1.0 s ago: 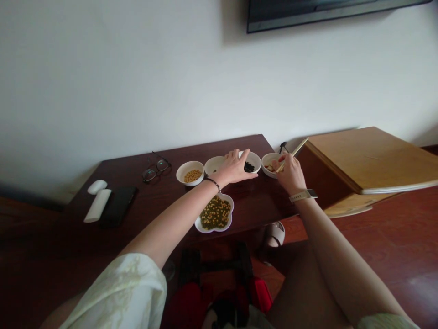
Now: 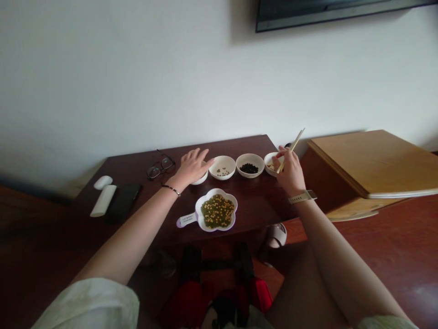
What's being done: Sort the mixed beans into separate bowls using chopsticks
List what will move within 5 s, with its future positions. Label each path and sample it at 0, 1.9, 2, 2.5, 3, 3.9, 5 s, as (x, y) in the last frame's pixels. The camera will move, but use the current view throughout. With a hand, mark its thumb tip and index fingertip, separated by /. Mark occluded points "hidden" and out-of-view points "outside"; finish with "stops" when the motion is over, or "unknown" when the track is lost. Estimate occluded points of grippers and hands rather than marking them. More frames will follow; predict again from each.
pair of wooden chopsticks: (292, 149) (266, 169) (257, 172) (226, 187) (218, 188) (217, 189) (214, 190)
left hand: (215, 162)/(210, 151) (199, 210)/(199, 212) (200, 210)/(201, 210) (194, 209)/(201, 204) (193, 205)/(200, 205) stops
right hand: (274, 159)/(274, 156) (283, 160)/(266, 173) (271, 158)/(261, 172) (232, 164)/(226, 185) (223, 168)/(217, 188) (223, 168)/(217, 188) (218, 171)/(215, 190)

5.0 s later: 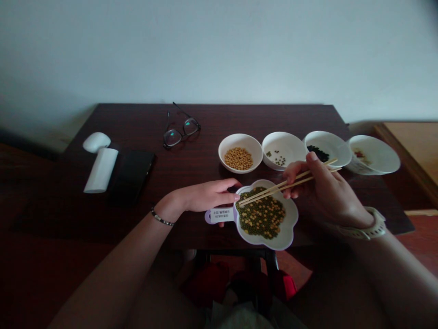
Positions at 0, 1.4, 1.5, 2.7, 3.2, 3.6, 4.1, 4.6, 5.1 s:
pair of wooden chopsticks: (290, 183) (304, 147) (303, 154) (294, 179) (292, 182) (302, 176) (295, 179) (292, 179) (291, 181)
right hand: (308, 152)/(288, 182) (338, 119)/(320, 145) (334, 122)/(320, 151) (283, 164)/(272, 187) (280, 168)/(272, 191) (293, 157)/(282, 184) (284, 164)/(274, 187) stops

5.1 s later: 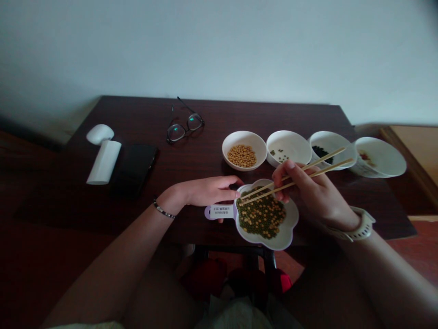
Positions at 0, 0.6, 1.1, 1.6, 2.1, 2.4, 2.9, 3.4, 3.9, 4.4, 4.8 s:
pair of wooden chopsticks: (296, 179) (296, 177) (311, 165) (331, 161) (322, 169) (323, 168) (336, 167) (325, 168) (315, 169) (318, 167) (297, 182)
right hand: (286, 160)/(277, 185) (287, 160)/(277, 185) (315, 141)/(303, 166) (332, 137)/(312, 166) (305, 155)/(292, 181) (305, 153)/(294, 180) (322, 150)/(304, 176) (305, 155)/(295, 179) (300, 154)/(290, 179) (302, 153)/(294, 177) (284, 167)/(278, 189)

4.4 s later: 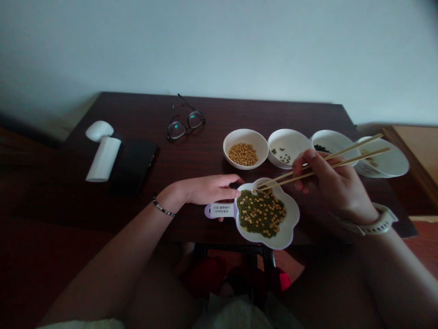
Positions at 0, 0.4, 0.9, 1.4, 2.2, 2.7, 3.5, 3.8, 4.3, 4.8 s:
pair of wooden chopsticks: (320, 165) (298, 180) (303, 175) (303, 174) (296, 181) (295, 184) (318, 150) (324, 148) (307, 192) (297, 189)
right hand: (304, 151)/(295, 176) (285, 165)/(279, 187) (290, 160)/(281, 183) (293, 157)/(284, 180) (286, 162)/(280, 188) (281, 168)/(276, 191) (325, 127)/(311, 148) (321, 129)/(316, 140) (313, 169)/(304, 190) (301, 165)/(294, 188)

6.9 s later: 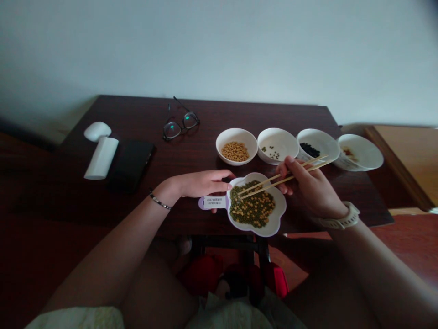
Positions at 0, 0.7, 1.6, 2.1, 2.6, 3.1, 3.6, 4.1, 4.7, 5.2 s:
pair of wooden chopsticks: (283, 178) (298, 158) (285, 176) (282, 179) (280, 180) (287, 175) (296, 150) (287, 149) (292, 169) (291, 169)
left hand: (235, 190)/(236, 188) (234, 190)/(236, 188) (233, 189)/(236, 188) (233, 189)/(237, 187) (234, 190)/(237, 187) (209, 171)/(207, 177) (145, 163)/(130, 150) (158, 161)/(150, 152) (232, 175)/(223, 181) (236, 182)/(222, 189)
right hand: (288, 157)/(282, 177) (312, 134)/(310, 155) (289, 153)/(285, 174) (282, 159)/(280, 180) (280, 159)/(278, 180) (295, 150)/(295, 172) (312, 127)/(303, 146) (300, 126)/(289, 147) (301, 141)/(289, 164) (298, 145)/(287, 169)

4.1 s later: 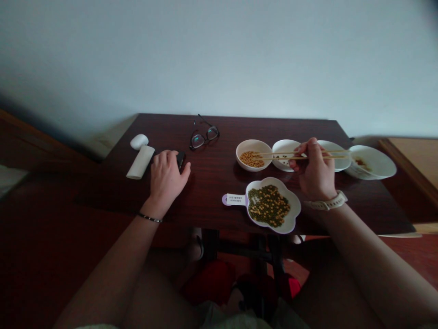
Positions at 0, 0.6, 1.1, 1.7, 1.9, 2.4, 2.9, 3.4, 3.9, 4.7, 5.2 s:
pair of wooden chopsticks: (301, 155) (306, 172) (305, 172) (304, 174) (304, 174) (315, 163) (315, 155) (308, 175) (300, 181) (301, 180) (314, 163)
left hand: (188, 164)/(182, 157) (252, 177)/(243, 182) (255, 183)/(242, 189) stops
right hand: (312, 136)/(303, 153) (313, 148)/(303, 168) (311, 151)/(301, 172) (310, 152)/(301, 172) (310, 152)/(302, 172) (329, 140)/(327, 157) (335, 137)/(322, 152) (315, 151)/(311, 171) (304, 159)/(298, 179) (304, 158)/(300, 178) (329, 140)/(327, 157)

